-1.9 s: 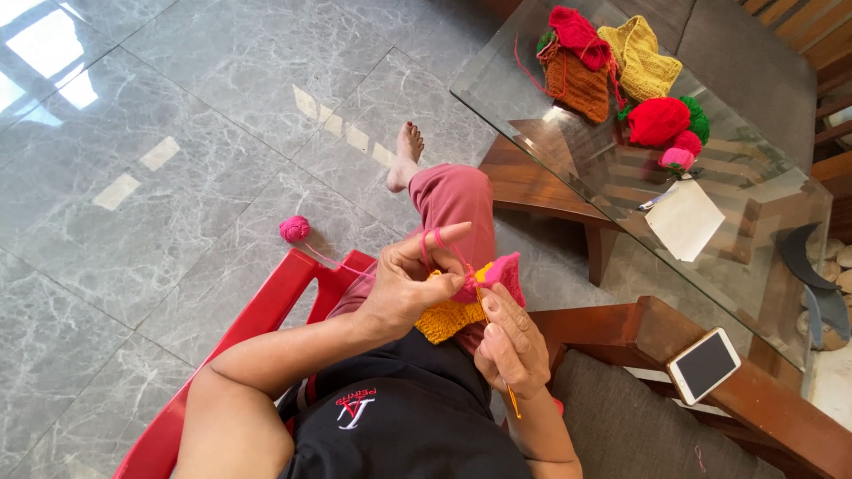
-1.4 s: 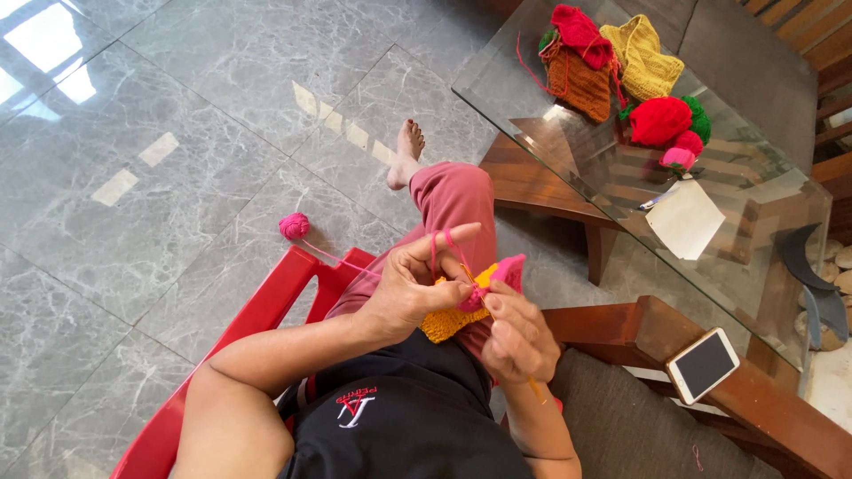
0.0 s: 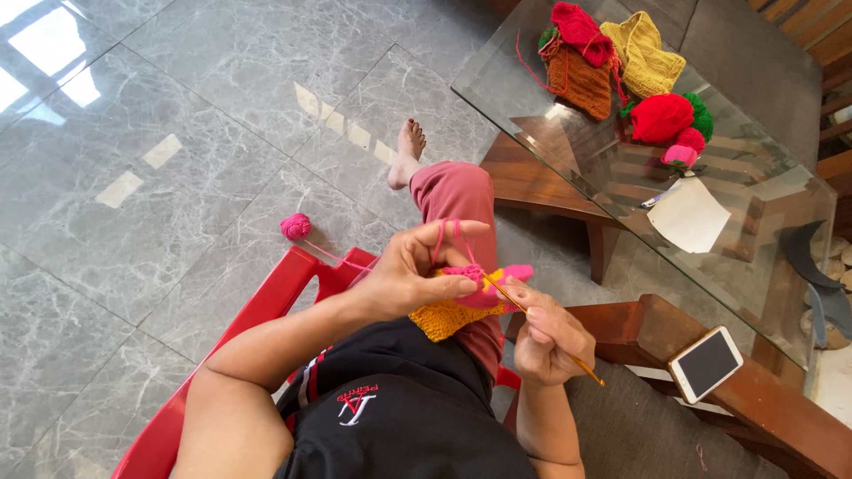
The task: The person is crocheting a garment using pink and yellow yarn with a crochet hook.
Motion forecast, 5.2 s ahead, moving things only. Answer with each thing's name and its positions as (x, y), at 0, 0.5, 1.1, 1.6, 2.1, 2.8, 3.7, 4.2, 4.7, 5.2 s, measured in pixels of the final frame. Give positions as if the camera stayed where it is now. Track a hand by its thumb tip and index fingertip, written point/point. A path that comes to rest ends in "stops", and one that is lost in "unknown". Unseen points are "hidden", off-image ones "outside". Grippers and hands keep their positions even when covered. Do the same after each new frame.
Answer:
orange crochet hook: (542, 329) (545, 305) (555, 282) (509, 314) (532, 287) (538, 294) (544, 293) (541, 308) (514, 324) (497, 315)
left hand: (473, 290)/(484, 226) (470, 292)/(483, 237) (461, 262)/(441, 271) (490, 304)/(471, 205) (490, 297)/(493, 217) (486, 292)/(496, 257) (482, 300)/(492, 243) (476, 288)/(488, 264) (472, 272)/(475, 259) (483, 292)/(481, 215)
right hand: (543, 340)/(532, 317) (566, 313)/(541, 302) (582, 278)/(559, 280) (502, 308)/(501, 302) (570, 289)/(547, 280) (569, 295)/(548, 290) (571, 292)/(549, 290) (555, 308)/(539, 300) (500, 313)/(500, 301) (486, 320)/(489, 303)

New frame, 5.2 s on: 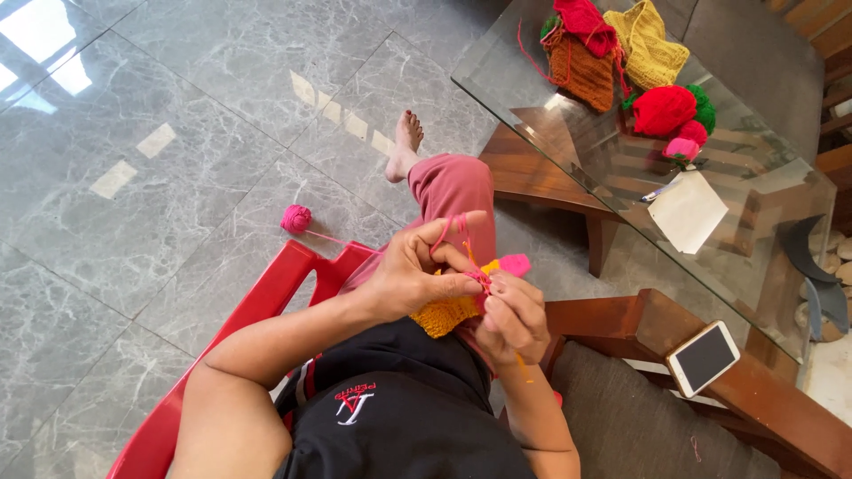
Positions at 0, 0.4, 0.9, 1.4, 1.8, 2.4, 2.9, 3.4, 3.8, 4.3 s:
orange crochet hook: (499, 314) (532, 337) (543, 290) (540, 297) (494, 302) (545, 330) (517, 299) (553, 290) (523, 323) (535, 313)
left hand: (485, 291)/(483, 211) (478, 284)/(485, 233) (484, 296)/(490, 261) (479, 331)/(502, 229) (487, 300)/(472, 211) (480, 290)/(485, 213) (492, 306)/(499, 225) (438, 258)/(435, 260) (482, 310)/(442, 189) (474, 299)/(444, 180)
right hand: (488, 320)/(490, 302) (538, 349)/(528, 322) (566, 292)/(542, 289) (560, 298)/(537, 294) (480, 297)/(483, 290) (554, 337)/(537, 319) (539, 305)/(517, 295) (574, 288)/(553, 289) (528, 331)/(514, 316) (540, 331)/(526, 310)

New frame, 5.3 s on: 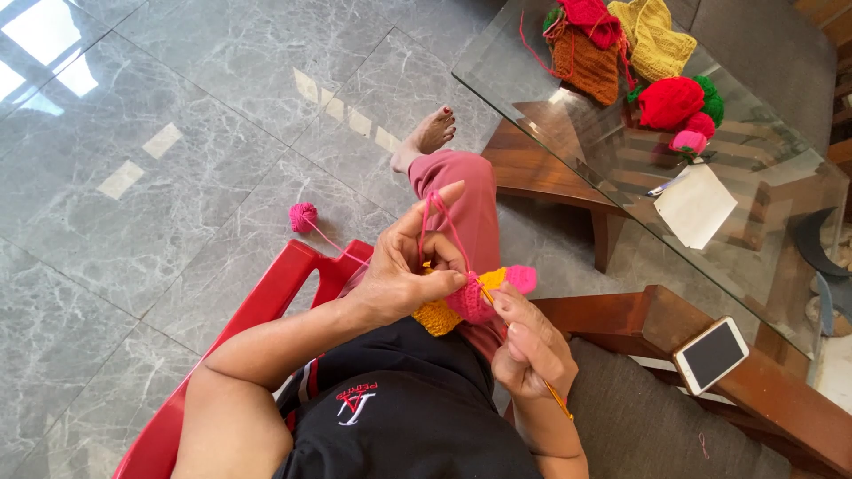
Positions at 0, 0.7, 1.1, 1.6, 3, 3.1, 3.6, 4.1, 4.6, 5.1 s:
orange crochet hook: (524, 349) (534, 305) (492, 311) (524, 338) (507, 322) (509, 325) (525, 334) (536, 328) (516, 333) (519, 321)
left hand: (465, 277)/(460, 185) (489, 311)/(468, 201) (486, 302)/(467, 204) (478, 285)/(465, 193) (469, 279)/(464, 202) (469, 276)/(465, 204) (466, 274)/(467, 217) (483, 297)/(483, 223) (481, 290)/(481, 234) (486, 298)/(469, 199)
right hand: (520, 346)/(516, 333) (548, 315)/(527, 300) (489, 304)/(484, 295) (523, 348)/(517, 325) (494, 331)/(491, 309) (502, 335)/(496, 313) (527, 347)/(517, 321) (539, 340)/(528, 317) (510, 347)/(505, 326) (517, 330)/(509, 310)

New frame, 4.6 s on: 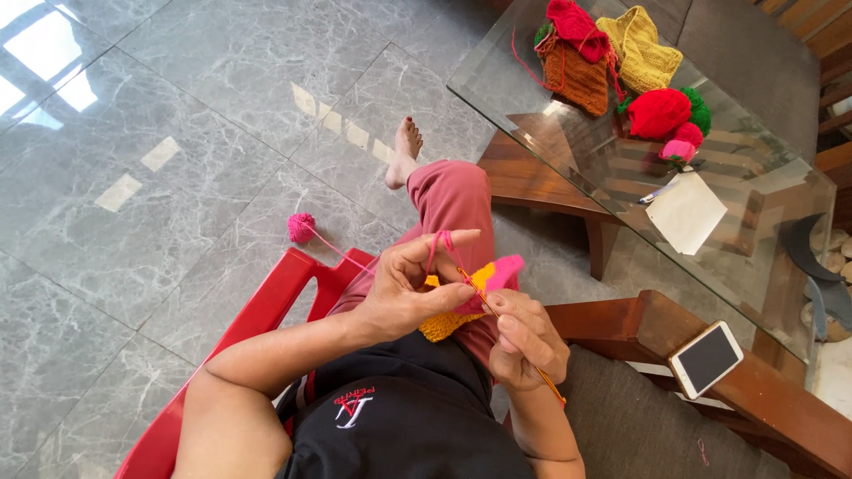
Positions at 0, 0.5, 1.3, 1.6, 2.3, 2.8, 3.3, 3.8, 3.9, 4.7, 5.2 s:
orange crochet hook: (511, 334) (514, 322) (520, 348) (531, 340) (531, 338) (512, 352) (522, 307) (521, 305) (513, 309) (528, 332) (516, 346)
left hand: (476, 292)/(475, 238) (481, 300)/(463, 205) (451, 292)/(477, 238) (452, 298)/(474, 253) (449, 308)/(480, 259) (437, 301)/(473, 258) (472, 309)/(480, 237) (480, 326)/(486, 230) (480, 308)/(480, 227) (474, 294)/(469, 209) (439, 292)/(479, 239)
right hand: (505, 347)/(500, 327) (512, 331)/(504, 312) (525, 359)/(514, 342) (534, 342)/(523, 335) (534, 342)/(522, 333) (507, 358)/(498, 344) (531, 312)/(514, 300) (529, 312)/(516, 301) (515, 313)/(505, 298) (529, 345)/(516, 318) (518, 354)/(510, 336)

